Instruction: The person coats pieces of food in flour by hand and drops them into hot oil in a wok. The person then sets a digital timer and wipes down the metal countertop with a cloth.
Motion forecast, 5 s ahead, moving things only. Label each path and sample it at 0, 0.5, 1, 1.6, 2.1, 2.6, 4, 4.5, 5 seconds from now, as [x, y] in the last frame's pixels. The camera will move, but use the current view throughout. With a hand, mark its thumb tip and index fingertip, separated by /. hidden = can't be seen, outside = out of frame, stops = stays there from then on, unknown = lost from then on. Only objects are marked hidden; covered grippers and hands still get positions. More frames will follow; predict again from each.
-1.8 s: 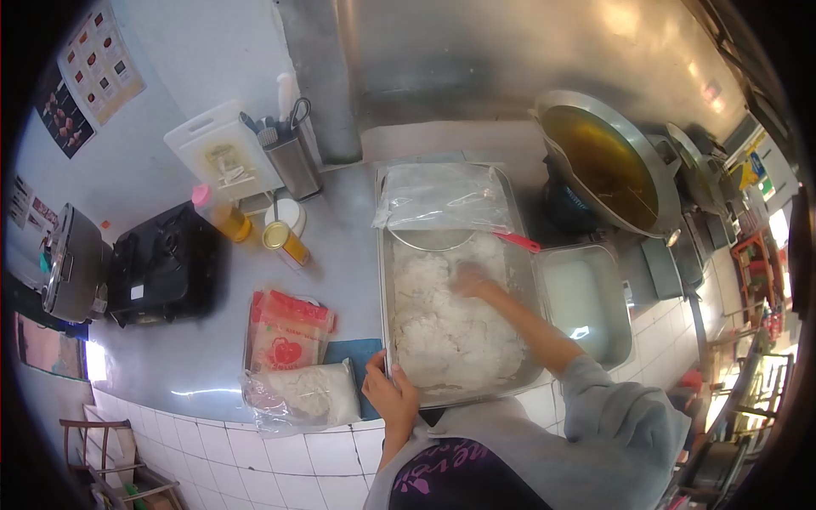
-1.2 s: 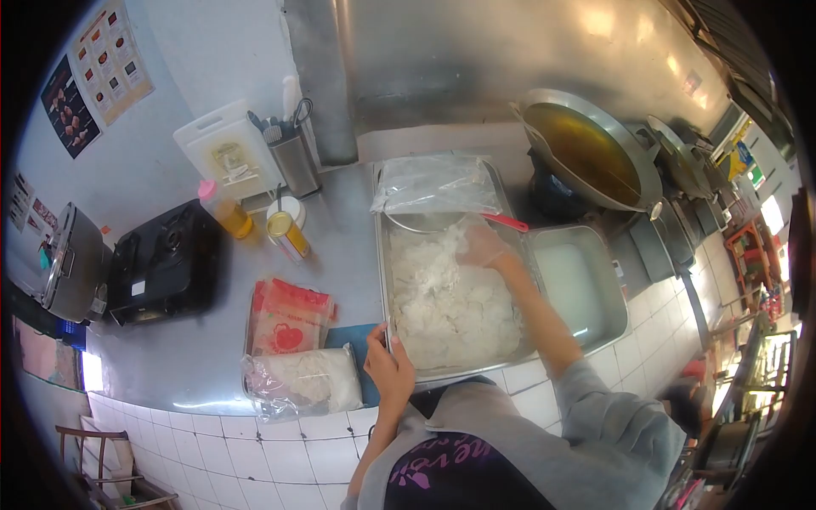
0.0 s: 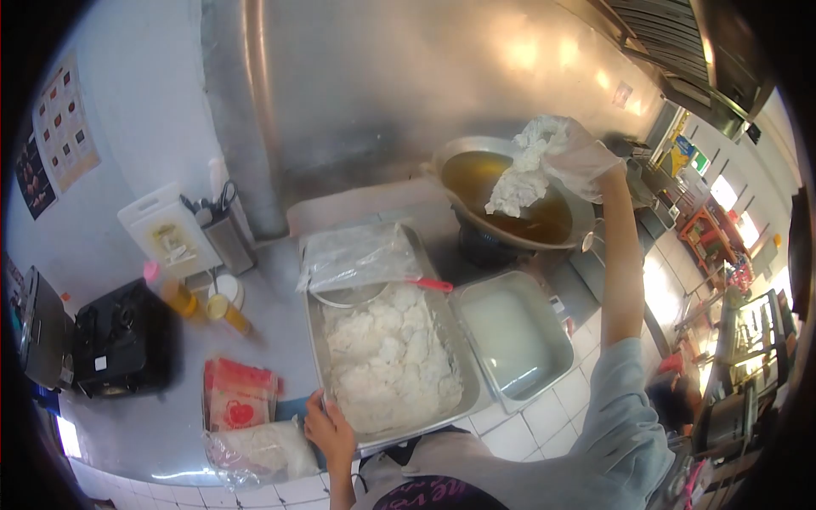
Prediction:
flour-coated food piece: [519, 186] [517, 202] [500, 208] stops
flour-coated food piece: hidden hidden hidden [381, 355] [384, 328] [504, 180] [547, 212] stops
left hand: [331, 402]/[319, 390] [324, 396]/[309, 391] [325, 395]/[311, 389] [326, 397]/[314, 389] [338, 396]/[322, 385] [583, 388]/[585, 391] [551, 330]/[554, 331] stops
right hand: [545, 152]/[532, 135] [523, 188]/[523, 173] [509, 187]/[502, 173] [394, 352]/[386, 343] [400, 338]/[397, 320] [550, 189]/[534, 169] [604, 174]/[600, 161] [596, 169]/[593, 154] [588, 162]/[583, 144]

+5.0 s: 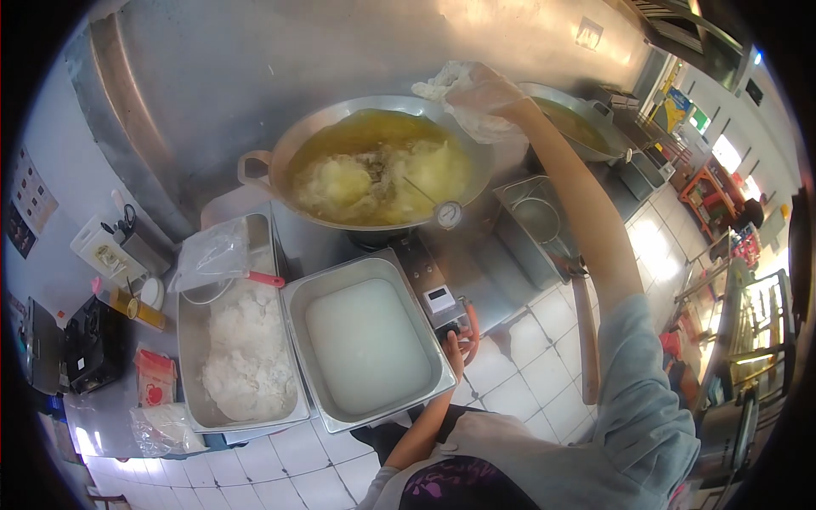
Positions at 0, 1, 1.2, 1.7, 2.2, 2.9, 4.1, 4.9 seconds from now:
left hand: [451, 327]/[463, 323] [456, 326]/[462, 332] [456, 326]/[461, 332] [456, 327]/[460, 332] [524, 387]/[525, 383] [442, 226]/[452, 198] [439, 226]/[454, 197] [242, 336]/[224, 340]
right hand: [444, 96]/[450, 73] [454, 99]/[452, 87] [457, 96]/[453, 87] [462, 94]/[457, 87] [461, 107]/[461, 90] [486, 111]/[479, 102] [480, 113]/[477, 99] [218, 306]/[225, 301]

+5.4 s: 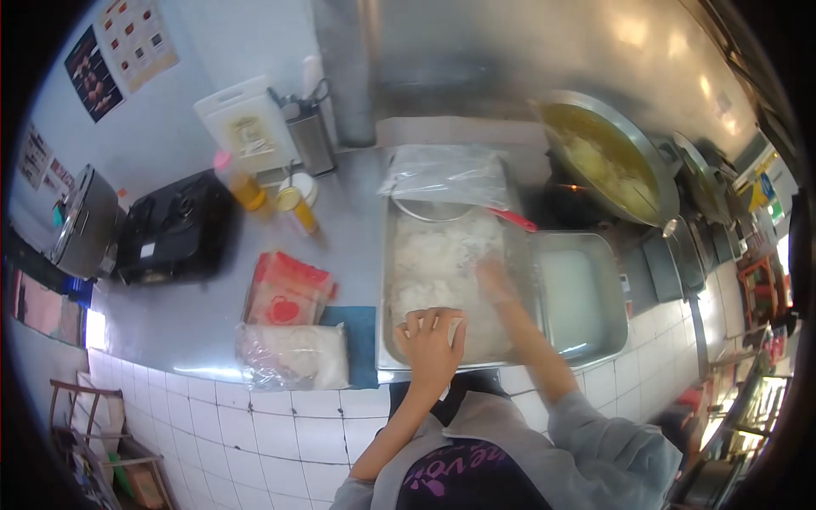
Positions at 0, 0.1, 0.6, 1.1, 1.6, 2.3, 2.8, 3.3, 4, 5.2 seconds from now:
flour-coated food piece: hidden hidden [437, 253] [440, 259] [511, 215] [690, 172] [683, 185] [683, 185] hidden hidden
left hand: [461, 320]/[456, 312] [426, 322]/[415, 305] [394, 322]/[383, 304] [395, 323]/[383, 307] [568, 396]/[568, 403] [616, 319]/[611, 316] [616, 321]/[614, 305] [614, 321]/[611, 310] [609, 365]/[603, 366] [375, 328]/[367, 319]
right hand: [471, 250]/[482, 242] [464, 244]/[469, 235] [438, 264]/[435, 253] [456, 260]/[454, 239] [513, 200]/[502, 202] [670, 156]/[668, 156] [673, 162]/[667, 150] [675, 135]/[670, 118] [512, 252]/[502, 244] [445, 273]/[434, 255]

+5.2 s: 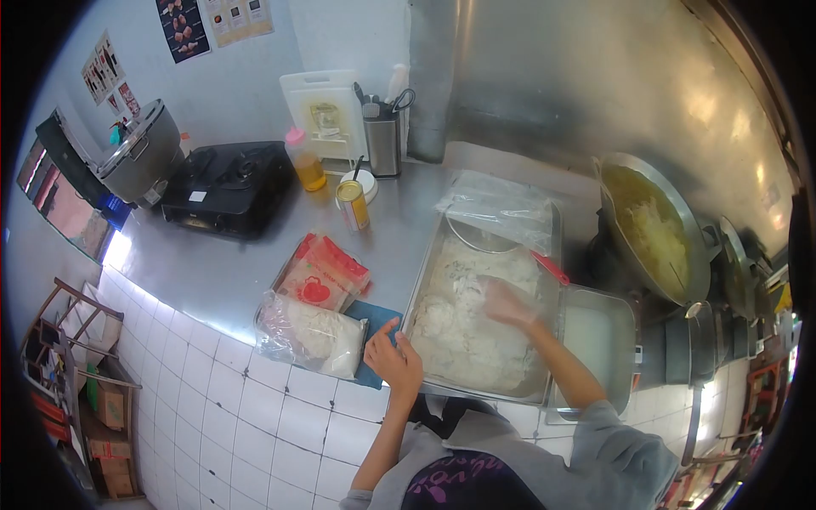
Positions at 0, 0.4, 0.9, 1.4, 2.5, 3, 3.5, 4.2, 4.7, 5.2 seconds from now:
flour-coated food piece: hidden hidden hidden [486, 302] [523, 261] [654, 206] [633, 217] hidden hidden hidden
flour-coated food piece: hidden hidden hidden hidden hidden hidden hidden hidden [503, 284] [486, 305]
right hand: [477, 299]/[471, 280] [498, 289]/[494, 277] [485, 328]/[472, 313] [497, 299]/[501, 290] [551, 252]/[551, 241] [666, 190]/[667, 191] [650, 172]/[649, 170] [516, 265]/[524, 252] [501, 296]/[511, 269] [505, 269]/[515, 269]

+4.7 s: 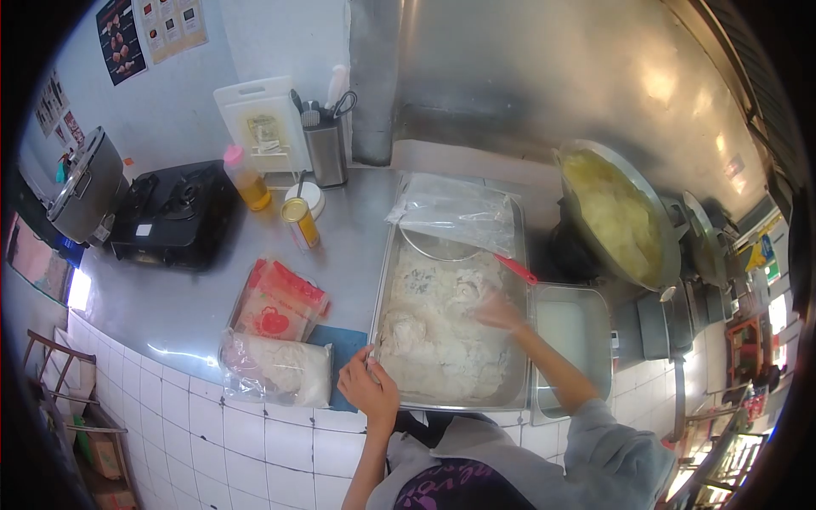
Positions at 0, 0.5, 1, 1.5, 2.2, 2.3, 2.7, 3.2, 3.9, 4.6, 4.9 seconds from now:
flour-coated food piece: [468, 291] [452, 310] [475, 283] [467, 311] [453, 306] [465, 298] [517, 271] [642, 248] [654, 259] hidden hidden
right hand: [468, 304]/[475, 274] [467, 272]/[477, 270] [482, 299]/[488, 279] [465, 318]/[466, 292] [469, 300]/[471, 284] [481, 299]/[487, 284] [538, 268]/[539, 242] [660, 235]/[661, 233] [577, 253]/[575, 234] [457, 307]/[463, 297] [461, 298]/[463, 287]

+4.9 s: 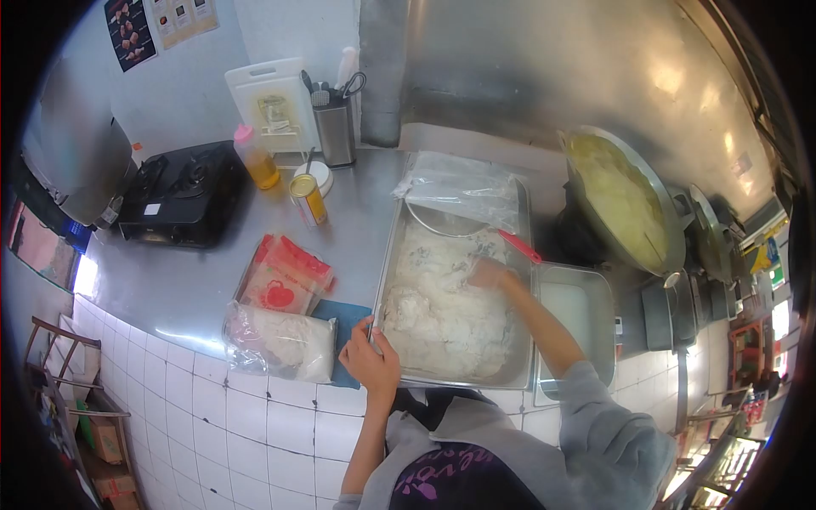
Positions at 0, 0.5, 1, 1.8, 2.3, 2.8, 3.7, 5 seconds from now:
flour-coated food piece: [464, 272] [475, 274] [612, 171] [599, 163] hidden hidden hidden hidden
right hand: [465, 276]/[468, 265] [482, 271]/[490, 261] [640, 152]/[626, 148] [602, 102]/[608, 99] [483, 297]/[486, 287] [486, 293]/[487, 277] [491, 315]/[480, 301] [497, 305]/[491, 297]

